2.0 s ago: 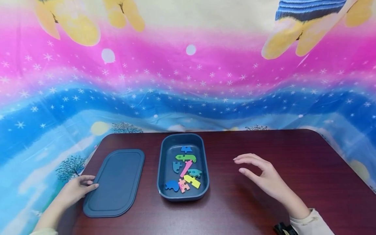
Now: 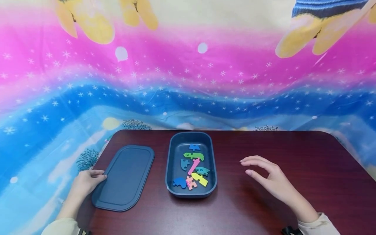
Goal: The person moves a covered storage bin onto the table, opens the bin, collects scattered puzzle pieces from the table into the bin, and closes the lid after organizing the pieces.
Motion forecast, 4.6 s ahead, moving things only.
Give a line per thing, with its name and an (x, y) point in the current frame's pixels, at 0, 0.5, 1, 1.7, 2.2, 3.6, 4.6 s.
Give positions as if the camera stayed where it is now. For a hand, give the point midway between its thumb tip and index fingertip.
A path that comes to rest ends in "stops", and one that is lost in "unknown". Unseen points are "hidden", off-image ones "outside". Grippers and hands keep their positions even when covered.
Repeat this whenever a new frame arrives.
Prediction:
blue-gray plastic bin lid: (124, 177) (124, 177) (125, 175) (123, 172) (124, 164) (161, 155) (178, 158)
left hand: (106, 175) (106, 171) (107, 169) (102, 165) (102, 160) (140, 149) (158, 151)

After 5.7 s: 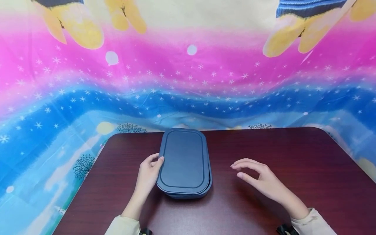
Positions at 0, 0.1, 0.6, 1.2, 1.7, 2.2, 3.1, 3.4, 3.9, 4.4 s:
left hand: (163, 156) (163, 156) (164, 158) (167, 160) (165, 161) (161, 163) (162, 169) (163, 172) (165, 176) (165, 176)

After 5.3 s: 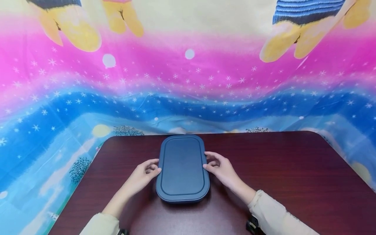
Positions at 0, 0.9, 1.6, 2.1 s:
left hand: (161, 165) (163, 147) (165, 142) (165, 143)
right hand: (205, 159) (204, 144) (200, 140) (201, 140)

